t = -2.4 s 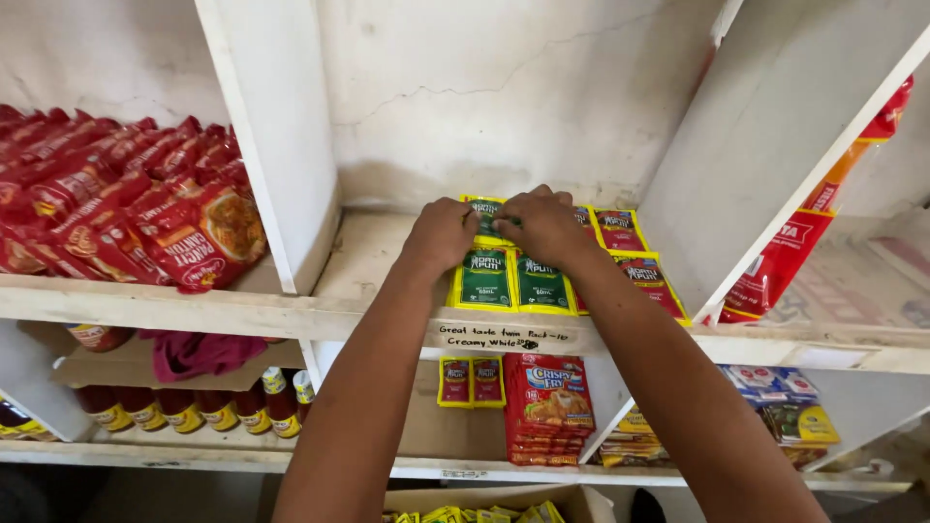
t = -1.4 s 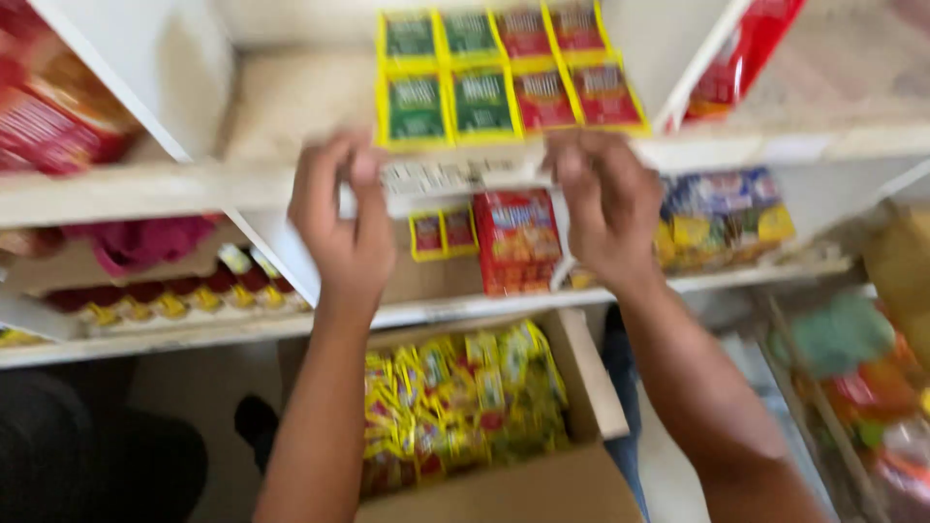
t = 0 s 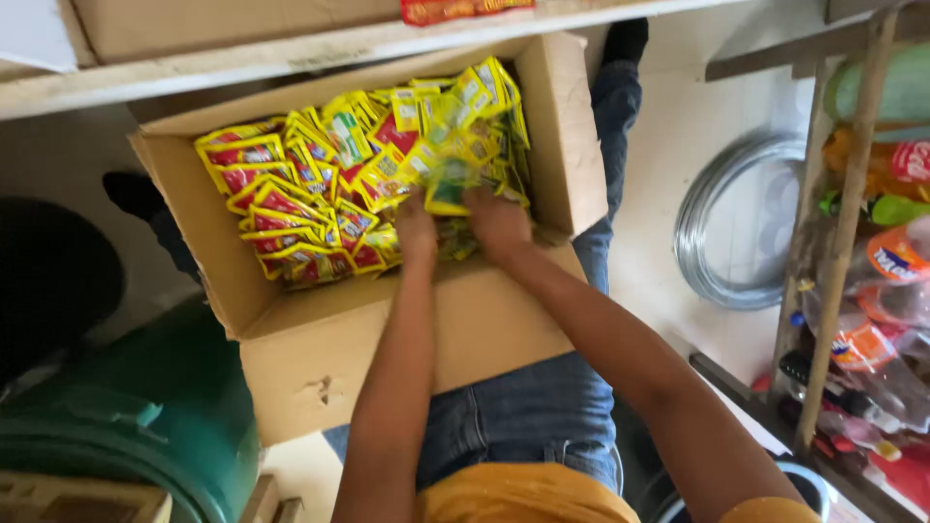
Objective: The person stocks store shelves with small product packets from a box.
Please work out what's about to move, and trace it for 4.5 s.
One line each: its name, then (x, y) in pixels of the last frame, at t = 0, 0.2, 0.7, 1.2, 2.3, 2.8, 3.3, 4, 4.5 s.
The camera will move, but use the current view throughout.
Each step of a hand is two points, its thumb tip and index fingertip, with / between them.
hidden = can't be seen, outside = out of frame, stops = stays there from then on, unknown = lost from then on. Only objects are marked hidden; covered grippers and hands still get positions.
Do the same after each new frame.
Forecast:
green Datu Puti sachet: (450, 186) (436, 198) (445, 182) (448, 196) (389, 249) (263, 9) hidden outside outside
left hand: (422, 196)/(428, 193) (414, 203)/(417, 192) (439, 198)/(440, 194) (436, 187)/(438, 200) (320, 333)/(321, 314) unknown
right hand: (488, 207)/(483, 197) (485, 211)/(484, 188) (445, 179)/(463, 173) (457, 170)/(463, 185) (420, 267)/(417, 247) unknown

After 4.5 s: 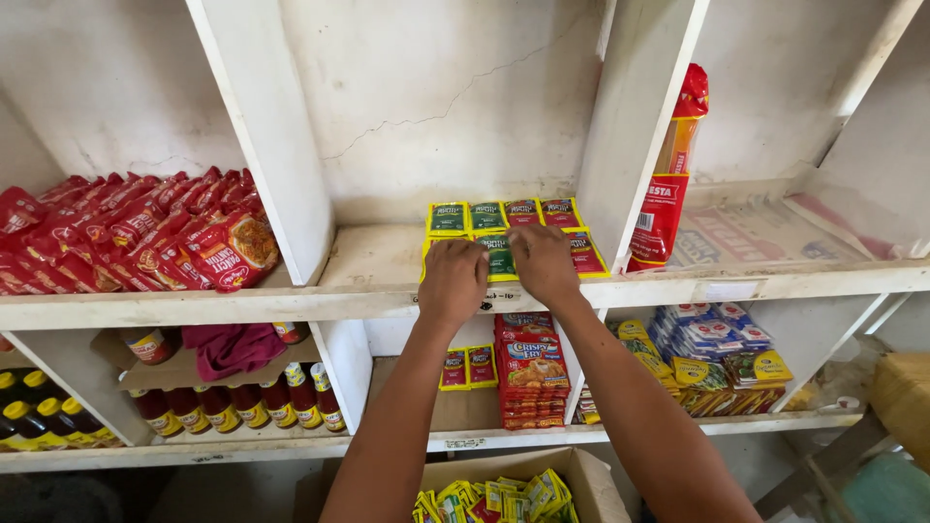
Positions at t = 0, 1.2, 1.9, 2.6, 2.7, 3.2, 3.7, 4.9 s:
green Datu Puti sachet: (497, 256) (477, 260) stops
green Datu Puti sachet: outside outside outside outside outside outside outside (455, 265)
left hand: (481, 254)/(482, 247) outside outside (521, 514)/(520, 522) (517, 512)/(518, 520) (491, 521)/(493, 518) outside (430, 279)/(432, 261)
right hand: (512, 239)/(509, 238) (559, 517)/(558, 508) outside (537, 509)/(542, 522) (537, 506)/(541, 517) (523, 521)/(525, 507) outside/(505, 516) (474, 262)/(474, 251)

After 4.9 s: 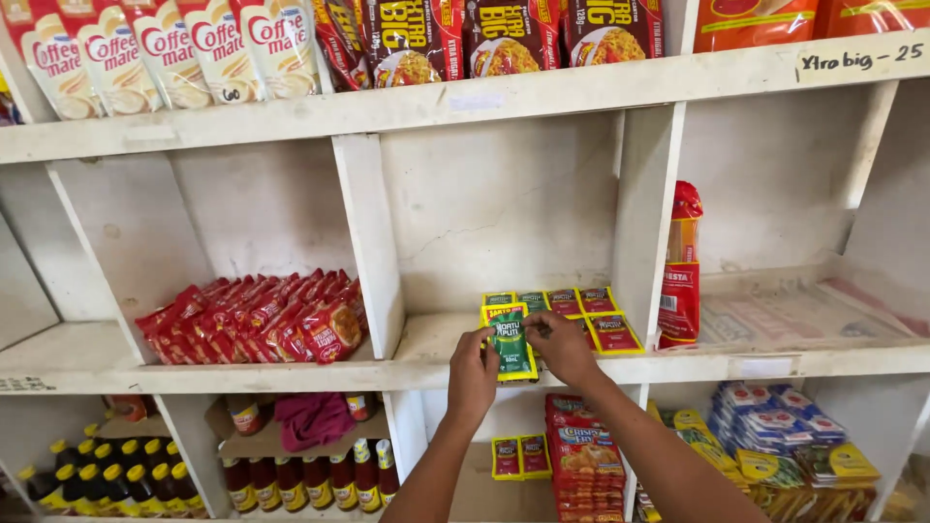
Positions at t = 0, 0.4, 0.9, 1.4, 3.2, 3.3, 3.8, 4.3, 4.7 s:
left hand: (490, 346)/(491, 331) (507, 340)/(501, 329) (504, 338)/(500, 324) (492, 328)/(484, 312) unknown
right hand: (526, 334)/(526, 325) (530, 321)/(524, 315) (518, 331)/(515, 326) (535, 314)/(528, 309) outside outside outside outside outside

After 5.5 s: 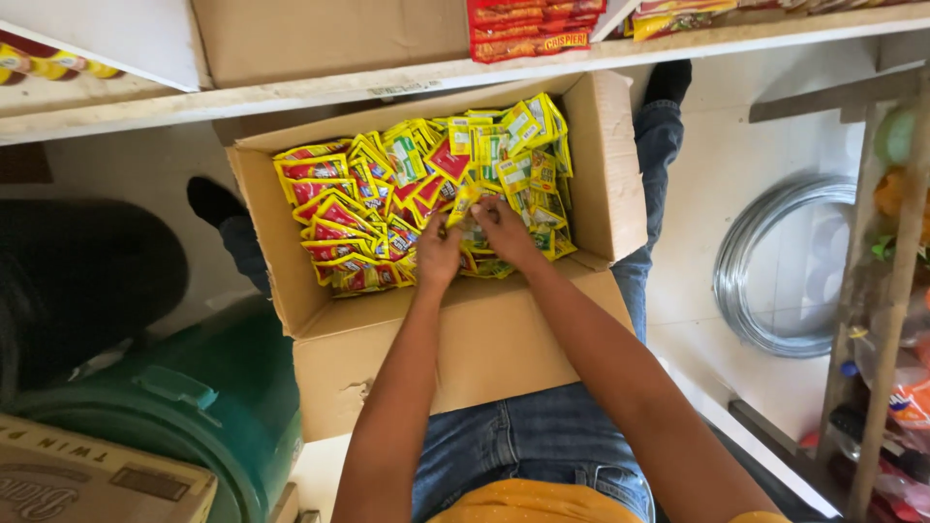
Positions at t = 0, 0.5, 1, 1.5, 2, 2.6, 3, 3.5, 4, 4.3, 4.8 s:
yellow Magic Sarap sachet: (464, 202) (471, 276) (475, 309) (416, 217) hidden outside outside outside hidden hidden hidden
left hand: (459, 227)/(457, 221) (468, 274)/(466, 273) (468, 308)/(466, 308) (349, 243)/(370, 252) unknown
right hand: (477, 211)/(478, 207) (476, 258)/(475, 255) (485, 280)/(480, 276) (422, 213)/(417, 205) unknown

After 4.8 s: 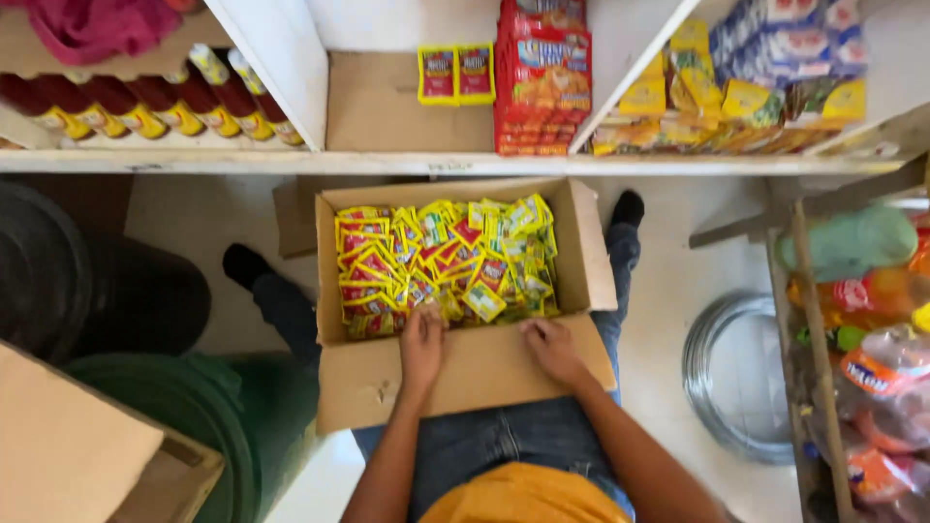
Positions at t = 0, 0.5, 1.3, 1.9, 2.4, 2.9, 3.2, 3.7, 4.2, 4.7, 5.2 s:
yellow Magic Sarap sachet: hidden hidden (550, 227) (535, 231) (488, 274) (479, 270) (479, 269) (481, 273) (477, 269) (462, 264) (386, 108)
left hand: (437, 319)/(439, 312) (456, 309)/(454, 306) (491, 202)/(484, 202) (469, 261)/(470, 263) (472, 268)/(475, 267) (481, 265)/(482, 271) (479, 262)/(481, 271) (474, 265)/(477, 275) (461, 266)/(470, 266) (442, 280)/(444, 269) (333, 132)/(340, 109)
right hand: (527, 329)/(524, 327) (530, 306)/(526, 307) (512, 231)/(508, 222) (530, 244)/(546, 227) (499, 280)/(494, 266) (491, 256)/(493, 264) (492, 255)/(488, 268) (494, 256)/(489, 266) (490, 265)/(492, 259) (484, 260)/(484, 254) (430, 105)/(425, 82)

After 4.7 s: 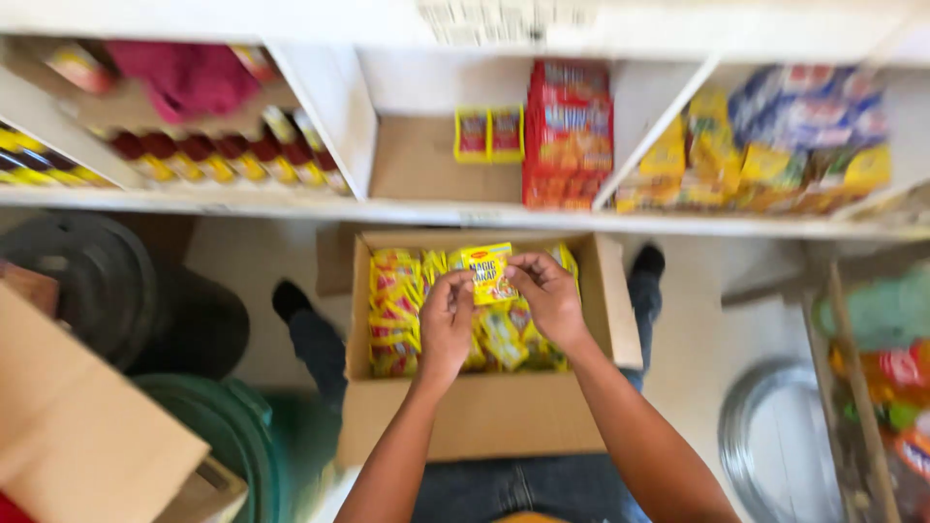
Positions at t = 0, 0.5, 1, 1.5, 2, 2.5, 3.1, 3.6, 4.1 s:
yellow Magic Sarap sachet: (488, 273) (425, 105) outside outside outside outside hidden hidden hidden
yellow Magic Sarap sachet: hidden hidden hidden hidden hidden hidden (455, 340) (465, 317) (468, 312)
left hand: (468, 286)/(471, 277) (379, 120)/(386, 101) outside outside outside (355, 79)/(353, 66) (438, 334)/(437, 332) (457, 321)/(454, 314) (468, 312)/(467, 309)
right hand: (511, 272)/(511, 266) (465, 107)/(461, 88) outside outside outside (516, 331)/(513, 335) (478, 344)/(480, 343) (472, 321)/(474, 311) (471, 306)/(473, 310)

